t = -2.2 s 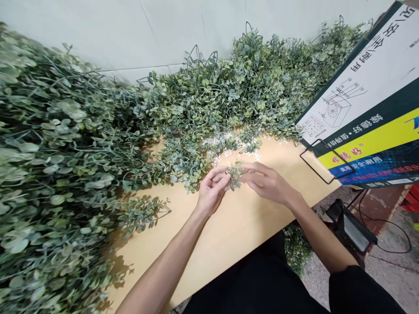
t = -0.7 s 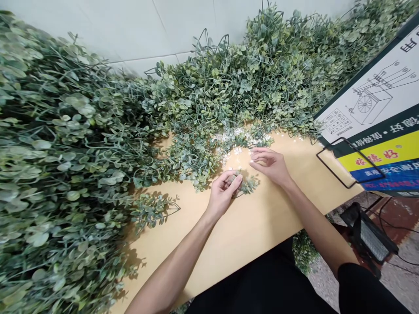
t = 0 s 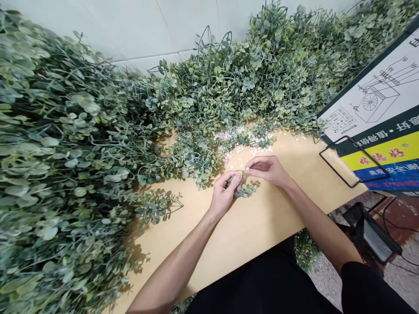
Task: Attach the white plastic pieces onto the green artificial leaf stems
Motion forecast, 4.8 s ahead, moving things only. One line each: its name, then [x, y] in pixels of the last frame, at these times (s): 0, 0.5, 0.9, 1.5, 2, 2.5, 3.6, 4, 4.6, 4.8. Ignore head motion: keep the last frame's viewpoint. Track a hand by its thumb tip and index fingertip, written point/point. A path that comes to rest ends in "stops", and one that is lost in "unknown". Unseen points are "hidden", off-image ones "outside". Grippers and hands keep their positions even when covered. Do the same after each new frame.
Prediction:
tiny white plastic piece: hidden hidden hidden hidden hidden hidden [253, 152] [249, 161] [245, 168] [245, 169]
left hand: [241, 175]/[243, 180] [240, 174]/[242, 181] [241, 174]/[242, 181] [240, 174]/[242, 180] [240, 174]/[242, 180] [241, 174]/[243, 180] [249, 181]/[241, 178] [243, 176]/[242, 175] stops
right hand: [247, 175]/[246, 168] [245, 174]/[244, 172] [245, 174]/[244, 175] [244, 172]/[241, 173] [243, 173]/[240, 171] [243, 174]/[240, 172] [255, 158]/[253, 155] [251, 165]/[251, 157] [248, 171]/[249, 163] [248, 172]/[249, 163]

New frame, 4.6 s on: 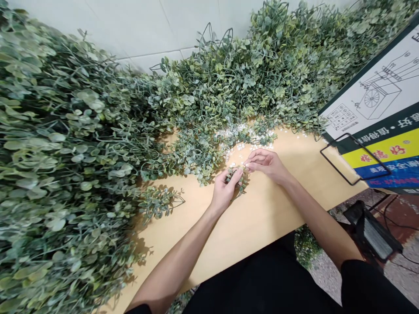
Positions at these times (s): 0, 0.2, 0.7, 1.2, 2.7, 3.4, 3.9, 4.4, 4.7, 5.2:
tiny white plastic piece: [246, 165] [246, 165] [246, 166] [246, 166] [245, 169] [244, 173] [245, 174] hidden hidden hidden
right hand: [249, 167]/[250, 160] [249, 168]/[250, 160] [249, 169]/[250, 161] [248, 169]/[249, 162] [246, 175]/[250, 166] [247, 179]/[250, 170] [247, 180]/[250, 171] [262, 149]/[263, 148] [266, 150]/[261, 149] [260, 153]/[262, 149]

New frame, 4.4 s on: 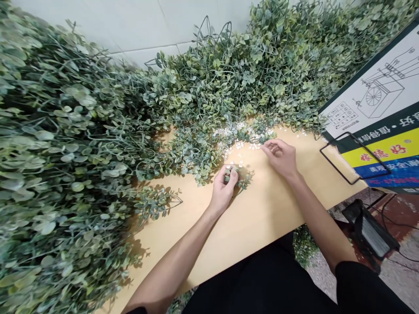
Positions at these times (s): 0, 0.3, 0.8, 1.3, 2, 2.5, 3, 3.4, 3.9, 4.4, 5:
small green leaf sprig: [238, 178] [238, 176] [233, 180] [236, 177] [231, 176] [229, 177] [229, 178] [230, 178] [235, 178] hidden hidden
tiny white plastic piece: hidden [263, 147] [257, 151] [248, 162] [247, 164] [245, 170] [243, 171] [242, 172] hidden hidden hidden
right hand: [261, 148]/[262, 147] [265, 149]/[260, 148] [259, 152]/[261, 148] [250, 163]/[252, 158] [249, 166]/[251, 160] [248, 172]/[250, 166] [245, 176]/[250, 170] [243, 175]/[250, 170] [249, 170]/[258, 164] unknown

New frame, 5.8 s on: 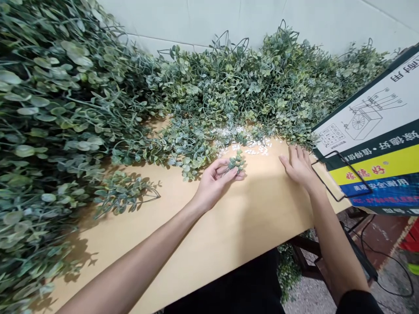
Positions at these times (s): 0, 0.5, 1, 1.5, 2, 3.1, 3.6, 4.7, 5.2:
small green leaf sprig: [236, 163] [234, 163] [240, 171] [241, 177] [244, 174] [243, 165] stops
tiny white plastic piece: hidden hidden hidden [273, 148] [253, 172] [253, 172] [246, 174] stops
left hand: [238, 170]/[232, 165] [237, 167]/[231, 165] [238, 171]/[240, 170] [242, 177]/[238, 166] [244, 180]/[234, 173] [240, 176]/[237, 168] [243, 177]/[236, 171] [236, 174]/[237, 172] [240, 176]/[238, 173]
right hand: [282, 155]/[288, 144] [259, 150]/[258, 137] [275, 153]/[274, 148] [272, 151]/[274, 148] [253, 178]/[252, 170] [253, 178]/[253, 172] [248, 180]/[248, 172] [248, 180]/[249, 175] [248, 180]/[248, 169]

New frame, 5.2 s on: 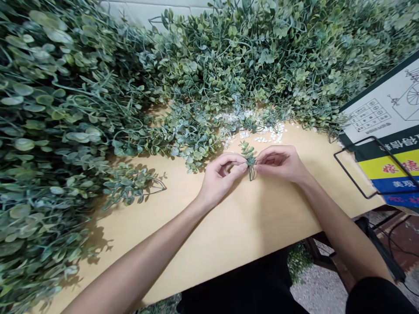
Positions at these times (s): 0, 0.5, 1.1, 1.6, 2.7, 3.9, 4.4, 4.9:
small green leaf sprig: [249, 160] [250, 159] [251, 156] [255, 163] [251, 174] [241, 180] [241, 183] [241, 185]
tiny white plastic piece: [255, 166] [255, 168] [255, 166] [282, 149] [261, 161] [254, 163] [253, 163] [251, 166]
left hand: [248, 168]/[246, 164] [251, 171]/[244, 165] [245, 162]/[242, 166] [246, 165]/[237, 155] [250, 169]/[244, 159] [248, 163]/[245, 172] [251, 166]/[248, 172] [252, 167]/[248, 175]
right hand: [257, 173]/[257, 160] [256, 176]/[258, 166] [255, 173]/[257, 167] [283, 148]/[289, 143] [263, 164]/[268, 154] [257, 167]/[260, 156] [257, 167]/[260, 157] [255, 173]/[259, 161]

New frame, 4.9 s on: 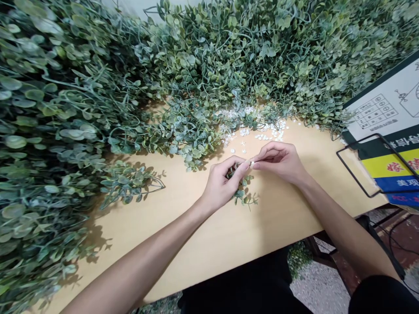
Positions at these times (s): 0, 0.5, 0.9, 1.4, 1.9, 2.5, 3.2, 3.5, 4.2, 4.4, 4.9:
small green leaf sprig: [242, 184] [241, 184] [241, 183] [240, 173] [241, 168] [239, 169] [237, 170] stops
tiny white plastic piece: [252, 164] [251, 163] [251, 164] [243, 156] hidden hidden hidden hidden hidden hidden hidden
tiny white plastic piece: hidden hidden hidden hidden hidden [264, 140] [256, 160] [254, 163] [253, 165] stops
left hand: [252, 165]/[249, 173] [252, 166]/[250, 172] [250, 165]/[249, 171] [245, 159]/[243, 164] [254, 169]/[245, 159] [254, 167]/[248, 162] [249, 161]/[247, 167] [252, 163]/[249, 168] [254, 165]/[251, 169] stops
right hand: [256, 171]/[259, 159] [252, 171]/[260, 161] [251, 172]/[259, 163] [263, 148]/[267, 141] [263, 147]/[256, 141] [265, 145]/[262, 143] [258, 169]/[260, 152] [255, 175]/[257, 157] [254, 177]/[256, 158] [253, 177]/[257, 161] [253, 178]/[259, 163]

